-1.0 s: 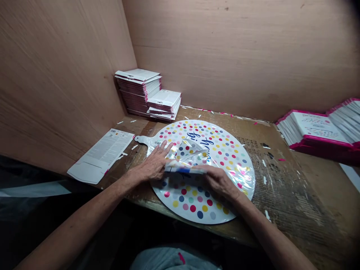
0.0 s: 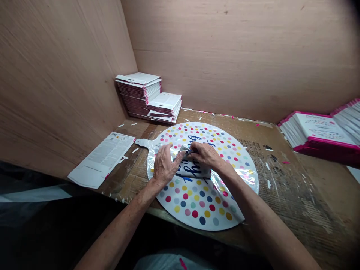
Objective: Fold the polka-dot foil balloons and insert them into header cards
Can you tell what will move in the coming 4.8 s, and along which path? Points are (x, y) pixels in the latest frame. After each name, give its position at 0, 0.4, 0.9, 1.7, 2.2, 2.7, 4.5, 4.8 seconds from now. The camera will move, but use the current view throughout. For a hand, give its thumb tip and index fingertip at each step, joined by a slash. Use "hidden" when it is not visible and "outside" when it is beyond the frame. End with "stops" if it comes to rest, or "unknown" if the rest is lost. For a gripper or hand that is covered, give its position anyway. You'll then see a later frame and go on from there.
polka-dot foil birthday balloon: (190, 165) (189, 199) (200, 202) (211, 212) (195, 204) (192, 197) hidden hidden
white header card sleeve: (103, 159) (103, 159) (105, 156) (175, 177) (163, 166) (170, 161) (203, 170) (212, 188)
left hand: (182, 152)/(176, 148) (144, 160)/(142, 158) (118, 160)/(115, 163) (184, 185)/(178, 178) (171, 183)/(171, 185) (173, 174)/(173, 178) (194, 165)/(208, 177) (203, 179)/(195, 175)
right hand: (190, 153)/(190, 152) (183, 180)/(193, 185) (197, 181)/(204, 188) (209, 191)/(215, 199) (193, 185)/(195, 189) (187, 177)/(192, 173) (202, 204)/(192, 190) (221, 232)/(210, 221)

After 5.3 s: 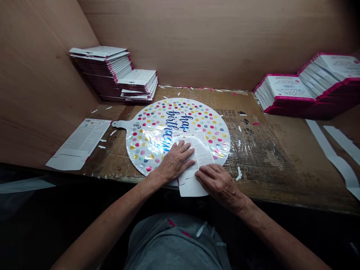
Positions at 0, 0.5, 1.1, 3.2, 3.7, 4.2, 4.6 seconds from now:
white header card sleeve: (194, 163) (199, 163) (195, 154) (98, 51) stops
polka-dot foil birthday balloon: (178, 137) (178, 137) (178, 137) (173, 137) (171, 139) (178, 143) (192, 139)
left hand: (194, 161)/(196, 153) (198, 162)/(199, 153) (189, 174)/(184, 176) (170, 163)/(162, 145) (149, 155)/(154, 151) (139, 126)/(136, 122) (195, 149)/(186, 134)
right hand: (198, 177)/(196, 178) (215, 204)/(221, 199) (204, 176)/(204, 174) (132, 135)/(141, 140) (130, 123)/(137, 130) (172, 117)/(175, 125) (194, 126)/(197, 127)

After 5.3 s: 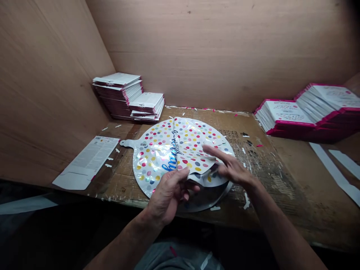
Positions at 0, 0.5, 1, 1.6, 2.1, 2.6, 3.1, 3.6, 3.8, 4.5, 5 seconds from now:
polka-dot foil birthday balloon: (200, 159) (200, 165) (200, 156) (200, 148) (198, 155) (198, 155) (197, 153) (217, 149) (189, 164) (169, 161) (166, 157)
left hand: (193, 170)/(197, 178) (176, 154)/(183, 155) (179, 153)/(188, 147) (175, 148)/(178, 154) (177, 139)/(176, 142) (189, 138)/(184, 125) (188, 133)/(182, 125) (192, 148)/(191, 133) (186, 174)/(192, 165) (148, 169)/(147, 172) (151, 164)/(151, 152)
right hand: (207, 172)/(203, 150) (216, 177)/(204, 170) (216, 167)/(218, 141) (218, 131)/(220, 137) (224, 136)/(224, 141) (223, 140)/(221, 131) (212, 145)/(204, 140) (231, 164)/(227, 160) (194, 191)/(192, 167) (174, 157)/(182, 167) (170, 158)/(175, 152)

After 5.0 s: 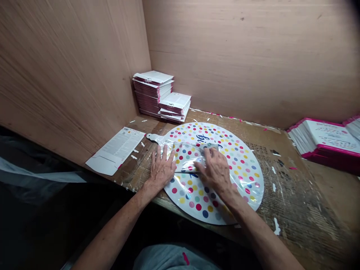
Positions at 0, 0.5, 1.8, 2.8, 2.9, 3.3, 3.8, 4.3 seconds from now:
polka-dot foil birthday balloon: (190, 159) (187, 171) (188, 158) (224, 178) (231, 182) (239, 192) (252, 194) (229, 204)
white header card sleeve: (116, 150) (116, 150) (116, 150) (142, 164) (143, 165) (147, 169) (193, 167) (197, 166)
left hand: (174, 162)/(175, 151) (169, 165)/(185, 162) (189, 156)/(184, 143) (160, 141)/(154, 141) unknown
right hand: (195, 161)/(200, 156) (202, 189)/(192, 185) (190, 145)/(191, 143) (225, 166)/(229, 171) (232, 171)/(236, 175) (238, 180)/(245, 187) (255, 180)/(249, 180) (224, 186)/(231, 195)

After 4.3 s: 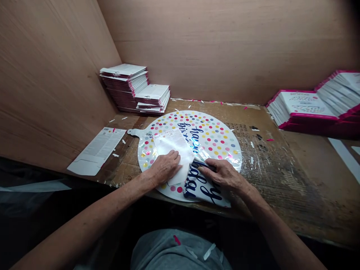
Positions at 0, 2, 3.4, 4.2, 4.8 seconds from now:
white header card sleeve: (174, 154) (188, 145) (205, 174) (208, 180) (207, 180)
left hand: (181, 166)/(178, 163) (173, 150)/(192, 150) (206, 174)/(209, 162) (208, 181)/(212, 167) (208, 183)/(209, 176)
right hand: (200, 168)/(208, 175) (186, 169)/(180, 159) (203, 187)/(206, 187) (205, 194)/(207, 195) (221, 224)/(219, 206)

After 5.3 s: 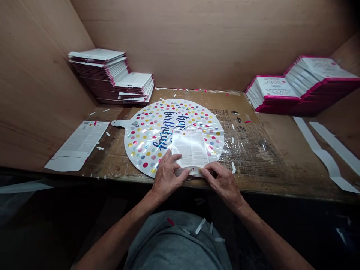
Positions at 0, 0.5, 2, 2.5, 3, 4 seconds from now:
white header card sleeve: (190, 152) (190, 153) (39, 9) (43, 35) stops
left hand: (188, 172)/(183, 176) (183, 169)/(181, 170) (77, 57)/(76, 65) (151, 156)/(145, 142) (127, 141)/(135, 140) (121, 109)/(125, 109)
right hand: (202, 170)/(204, 175) (197, 172)/(198, 170) (148, 162)/(151, 166) (126, 129)/(131, 134) (127, 128)/(132, 131) (167, 102)/(173, 105)

